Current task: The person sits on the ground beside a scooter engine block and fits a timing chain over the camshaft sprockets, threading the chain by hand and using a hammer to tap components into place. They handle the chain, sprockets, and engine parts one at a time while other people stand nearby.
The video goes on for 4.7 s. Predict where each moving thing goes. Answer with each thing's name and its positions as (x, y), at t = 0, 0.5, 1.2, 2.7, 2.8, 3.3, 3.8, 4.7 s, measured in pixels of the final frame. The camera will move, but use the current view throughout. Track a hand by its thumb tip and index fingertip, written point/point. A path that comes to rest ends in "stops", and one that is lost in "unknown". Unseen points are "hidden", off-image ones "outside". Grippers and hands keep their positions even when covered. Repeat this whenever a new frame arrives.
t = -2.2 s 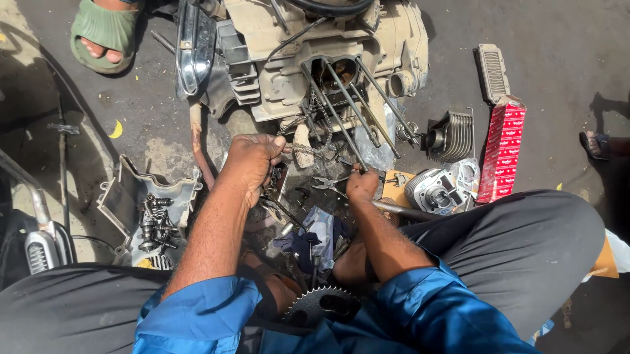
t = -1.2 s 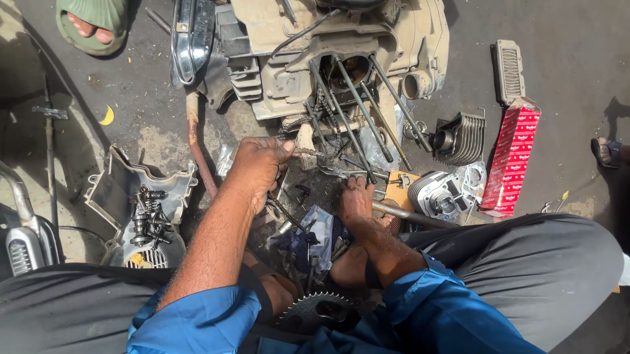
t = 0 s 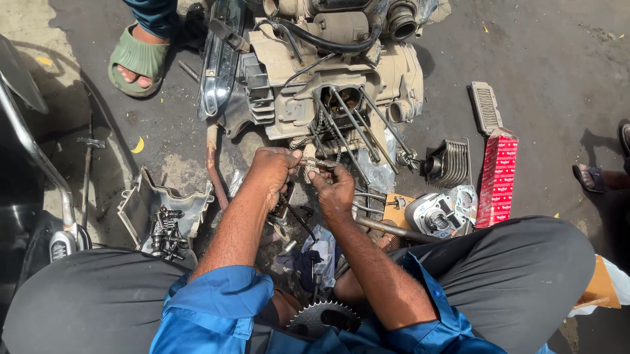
right hand: (310, 175)/(316, 168) (316, 172)/(318, 173) (311, 172)/(315, 171) (311, 178)/(314, 169) (310, 178)/(313, 169) (328, 176)/(329, 167) (330, 163)/(332, 164) (325, 163)/(328, 163)

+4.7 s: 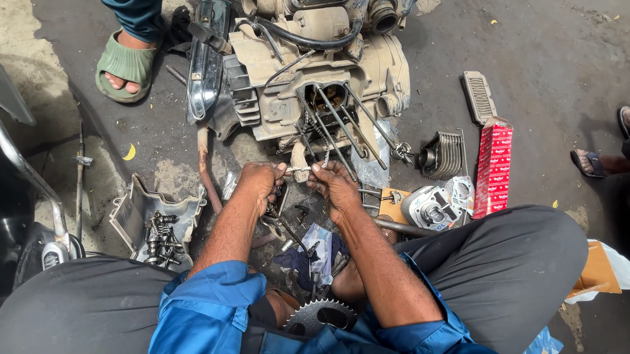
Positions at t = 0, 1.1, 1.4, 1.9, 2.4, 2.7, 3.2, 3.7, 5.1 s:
metal timing chain: (298, 169) (302, 168) (305, 171) (311, 173) (313, 174) (310, 173) (308, 168) (303, 169) (310, 169)
left hand: (286, 164)/(284, 174) (281, 166)/(280, 171) (283, 170)/(284, 174) (289, 171)/(291, 175) (294, 173)/(296, 177) (291, 171)/(294, 176) (289, 165)/(291, 172) (289, 176)/(299, 164) (300, 165)/(301, 161)
right hand: (315, 165)/(318, 165) (312, 219)/(311, 215) (313, 218)/(304, 214) (309, 218)/(308, 214) (301, 236)/(310, 233) (309, 228)/(317, 230) (332, 198)/(333, 188) (315, 174)/(312, 162) (321, 178)/(319, 167)

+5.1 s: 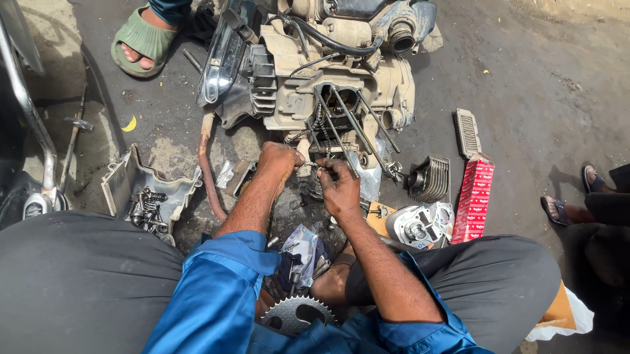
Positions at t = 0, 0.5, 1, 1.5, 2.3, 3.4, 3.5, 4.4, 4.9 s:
metal timing chain: (311, 163) (314, 162) (314, 162) (313, 161) (311, 159) (323, 166) (324, 165) (322, 149) (318, 141)
ball-peen hammer: (392, 243) hidden hidden hidden hidden (378, 230) (385, 227) (346, 187) (337, 197)
left hand: (302, 159)/(303, 156) (305, 157)/(308, 155) (307, 158)/(309, 158) (309, 158)/(309, 159) (305, 165)/(304, 160) (302, 173)/(309, 164) stops
right hand: (320, 172)/(320, 162) (321, 164)/(321, 159) (321, 162)/(320, 157) (320, 162)/(320, 159) (316, 163)/(315, 161) (360, 231)/(368, 233) (363, 233)/(367, 233) (350, 197)/(357, 173) (344, 204)/(351, 184)

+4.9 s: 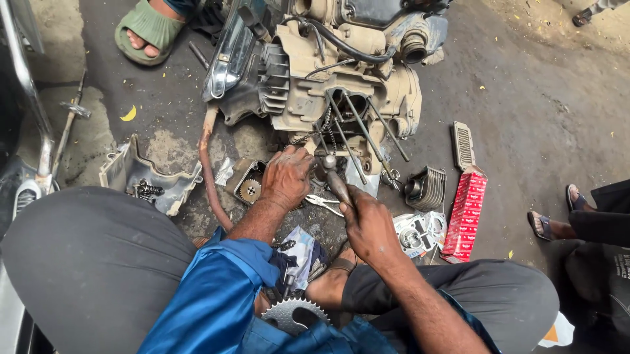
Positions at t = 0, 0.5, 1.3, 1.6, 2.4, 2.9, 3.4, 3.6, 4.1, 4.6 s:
metal timing chain: (320, 143) (319, 149) (319, 147) (319, 146) (317, 142) (317, 162) (315, 163) (311, 157) (312, 165) (309, 175)
ball-peen hammer: (345, 195) (354, 188) (356, 192) (355, 191) (345, 195) (383, 227) (397, 237) stops
left hand: (305, 171)/(310, 160) (309, 170)/(308, 162) (312, 168)/(311, 157) (312, 168)/(308, 160) (307, 169)/(306, 159) (306, 166)/(303, 160) (308, 167)/(303, 161) (304, 168)/(302, 158) (299, 164)/(296, 159) (305, 182)/(302, 177)
right hand: (344, 205)/(352, 185) (351, 196)/(359, 175) (350, 203)/(359, 183) (349, 203)/(361, 182) (341, 202)/(348, 182) (343, 231)/(341, 216) (316, 186)/(319, 174) (305, 171)/(307, 162) (323, 163)/(321, 161) (325, 161)/(308, 164)

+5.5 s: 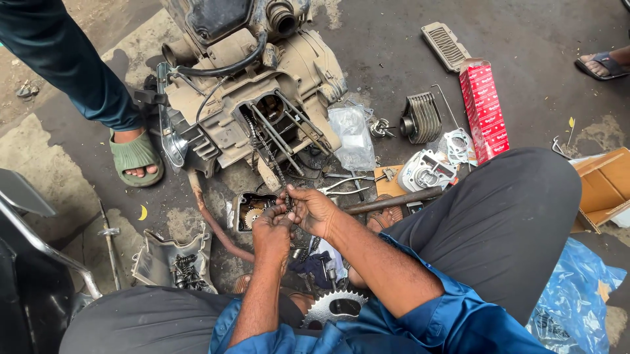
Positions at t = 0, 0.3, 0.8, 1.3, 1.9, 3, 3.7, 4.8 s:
metal timing chain: (286, 197) (286, 200) (287, 199) (288, 198) (281, 185) (294, 185) (290, 185) (288, 190)
left hand: (293, 215)/(289, 207) (289, 211)/(295, 210) (290, 212)/(293, 205) (291, 210)/(289, 204) (264, 199)/(271, 199) (278, 186)/(284, 189) (275, 187)/(281, 191) (271, 188)/(274, 189)
right hand: (289, 182)/(284, 194) (286, 187)/(286, 195) (283, 187)/(282, 197) (284, 186)/(287, 192) (311, 187)/(295, 174) (303, 187)/(305, 181) (326, 186)/(321, 173) (320, 193)/(309, 185)

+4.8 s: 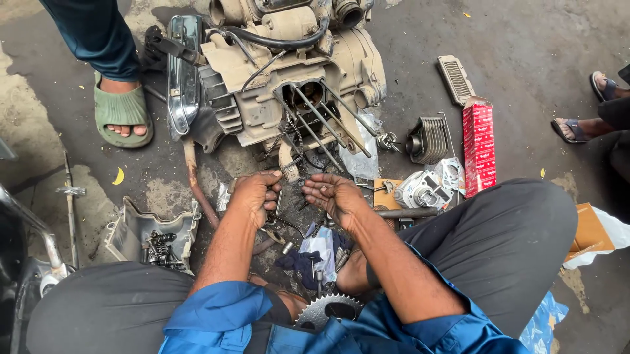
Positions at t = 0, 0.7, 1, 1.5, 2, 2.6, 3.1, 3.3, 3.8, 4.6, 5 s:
left hand: (278, 173)/(281, 175) (278, 171)/(278, 172) (279, 172)/(279, 172) (281, 173)/(282, 174) (282, 173)/(283, 174) (289, 178)/(287, 178) (280, 178)/(280, 178) (272, 170)/(273, 176) (273, 171)/(274, 176) (273, 170)/(266, 174) (268, 171)/(257, 174)
right hand: (322, 187)/(312, 177) (309, 178)/(304, 172) (307, 177)/(305, 168) (292, 181)/(295, 171) (292, 183)/(293, 172) (309, 161)/(309, 163) (306, 157)/(312, 157) (304, 164)/(311, 164) (305, 166)/(311, 166) (305, 167)/(312, 167) (339, 212)/(335, 212)

